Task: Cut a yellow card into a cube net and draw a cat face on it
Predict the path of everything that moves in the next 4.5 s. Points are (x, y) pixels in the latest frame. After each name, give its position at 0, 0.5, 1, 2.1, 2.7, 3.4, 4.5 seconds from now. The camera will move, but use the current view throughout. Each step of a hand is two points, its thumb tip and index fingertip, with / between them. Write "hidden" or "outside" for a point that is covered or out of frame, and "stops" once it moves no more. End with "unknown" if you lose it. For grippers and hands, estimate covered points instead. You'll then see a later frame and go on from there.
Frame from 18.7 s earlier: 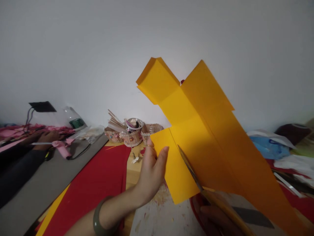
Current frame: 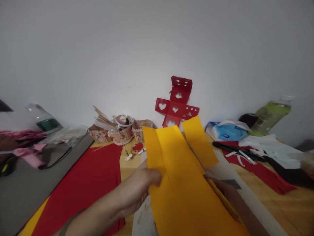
yellow-handled scissors: hidden hidden (208, 180) hidden (215, 188) (217, 194) (218, 196)
small yellow card offcut: (200, 142) (200, 142) (203, 157) stops
left hand: (164, 186)/(177, 156) (162, 184)/(177, 166) (162, 187)/(178, 172) (164, 192)/(179, 180) (167, 195)/(183, 186) (167, 199)/(186, 191) (169, 199)/(192, 183)

